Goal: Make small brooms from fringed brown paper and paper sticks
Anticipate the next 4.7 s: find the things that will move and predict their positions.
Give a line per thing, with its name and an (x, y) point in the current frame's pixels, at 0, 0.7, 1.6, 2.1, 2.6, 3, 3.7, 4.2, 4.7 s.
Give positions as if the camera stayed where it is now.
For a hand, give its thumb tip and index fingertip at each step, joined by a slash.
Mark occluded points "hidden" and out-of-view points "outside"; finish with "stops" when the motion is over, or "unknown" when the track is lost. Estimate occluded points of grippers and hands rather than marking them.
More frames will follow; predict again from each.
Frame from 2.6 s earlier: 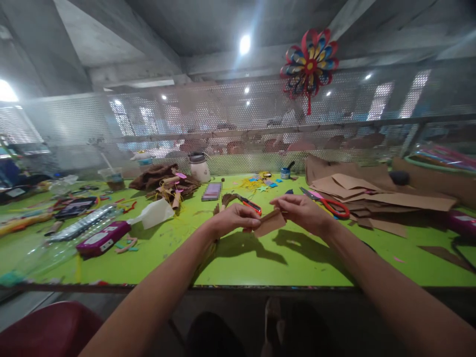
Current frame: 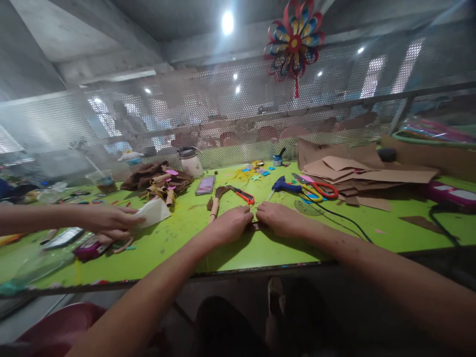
small brown paper piece: (254, 226) (251, 226) (249, 221) (251, 223) (250, 222) (253, 218) (252, 214) (251, 221) (252, 229)
left hand: (250, 225)/(247, 227) (249, 215)/(246, 223) (248, 214)/(246, 221) unknown
right hand: (261, 223)/(262, 223) (264, 226)/(264, 226) (253, 215)/(255, 220) (256, 220)/(256, 225) (257, 220)/(263, 227) (256, 211)/(265, 215) (260, 201)/(259, 208) (257, 222)/(254, 222) (258, 223)/(257, 228)

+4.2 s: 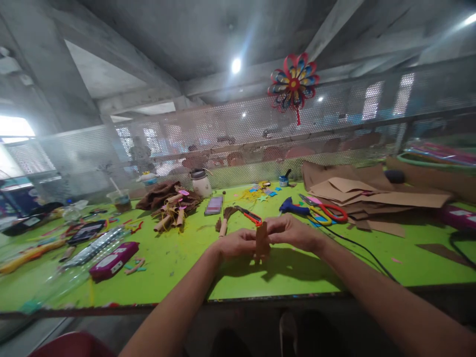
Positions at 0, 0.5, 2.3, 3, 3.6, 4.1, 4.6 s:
small brown paper piece: (262, 242) (262, 251) (261, 251) (266, 251) (265, 249) (260, 242) (260, 244)
right hand: (269, 243)/(265, 244) (268, 245)/(268, 250) (271, 246)/(267, 252) (277, 249)/(277, 251) (274, 249)/(275, 251) (270, 245)/(265, 245) unknown

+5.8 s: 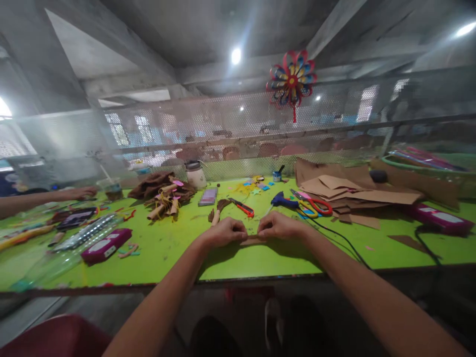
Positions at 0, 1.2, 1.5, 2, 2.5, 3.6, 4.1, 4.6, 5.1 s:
small brown paper piece: (252, 241) (257, 230) (254, 232) (254, 241) (252, 243) (256, 242) (254, 241) (255, 234) (256, 231)
left hand: (247, 239)/(243, 244) (249, 232)/(248, 238) (253, 237)/(256, 241) (251, 232)/(251, 234) (250, 241)/(249, 244) (244, 239)/(247, 245) (243, 239)/(245, 244) (250, 225)/(247, 240) (251, 230)/(245, 239)
right hand: (262, 238)/(262, 243) (261, 222)/(254, 223) (259, 236)/(253, 237) (260, 237)/(264, 244) (255, 239)/(254, 243) (268, 237)/(265, 244) (265, 242)/(266, 244) (266, 236)/(264, 238) (260, 230)/(257, 226)

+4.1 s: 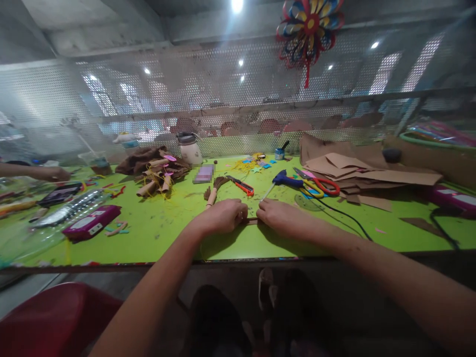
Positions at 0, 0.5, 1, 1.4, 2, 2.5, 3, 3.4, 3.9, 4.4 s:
small brown paper piece: (252, 220) (253, 212) (255, 209) (253, 210) (255, 210) (255, 215) (255, 215) (255, 210) (254, 207) (254, 197)
left hand: (240, 218)/(241, 223) (249, 204)/(244, 219) (249, 208)/(242, 218) (249, 209)/(247, 215) (252, 211)/(251, 215) (248, 217)/(248, 219) (251, 216)/(245, 221) (248, 211)/(242, 219) (247, 209)/(247, 212) (245, 198)/(245, 200)
right hand: (264, 221)/(264, 223) (265, 215)/(263, 217) (260, 209)/(256, 205) (254, 209)/(257, 212) (258, 209)/(260, 210) (264, 213)/(263, 216) (265, 212)/(265, 214) (264, 206)/(261, 207) (263, 204)/(260, 201) (264, 206)/(259, 198)

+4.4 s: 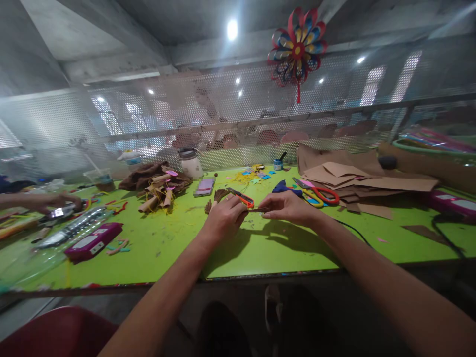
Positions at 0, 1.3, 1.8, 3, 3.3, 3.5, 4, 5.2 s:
small brown paper piece: (254, 210) (251, 213) (258, 217) (238, 192) (240, 190) (240, 193) (229, 184) (213, 177)
scissors with red and yellow handles: (315, 191) (315, 191) (315, 191) (315, 191) (307, 188) (307, 191) hidden (252, 217)
left hand: (246, 211)/(246, 213) (247, 214)/(247, 214) (257, 220)/(254, 228) (240, 194)/(238, 193) (243, 193)/(241, 194) (243, 195)/(241, 196) (232, 187)/(232, 187) (214, 182)/(211, 178)
right hand: (265, 219)/(259, 211) (263, 215)/(260, 211) (262, 215)/(264, 218) (278, 185)/(277, 191) (311, 188)/(317, 191) (310, 199)/(310, 194) unknown

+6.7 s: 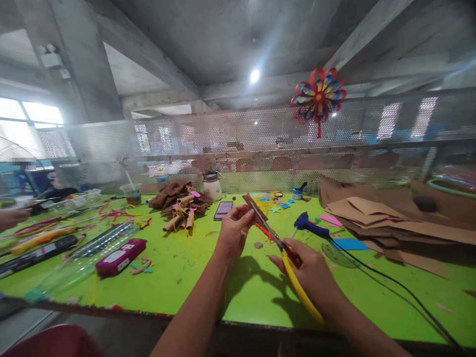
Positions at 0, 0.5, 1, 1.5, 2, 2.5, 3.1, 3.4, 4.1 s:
small brown paper piece: (254, 207) (259, 210) (260, 212) (263, 215) (268, 221) (275, 224) (284, 228) (281, 231) (282, 241)
scissors with red and yellow handles: (286, 255) (286, 252) (287, 253) (287, 252) (306, 244) (326, 269) (325, 276) stops
left hand: (255, 214)/(249, 210) (260, 217)/(256, 214) (262, 218)/(257, 215) (267, 221)/(263, 218) (270, 225)/(265, 222) (275, 232)/(273, 230) (280, 235)/(279, 229) (280, 237)/(280, 233) (278, 232)/(279, 247)
right hand: (274, 257)/(278, 247) (275, 256)/(277, 246) (276, 257)/(279, 247) (277, 254)/(280, 243) (297, 246)/(301, 236) (329, 274)/(326, 262) (295, 224)/(296, 232) (286, 225)/(290, 231) (288, 231)/(292, 239)

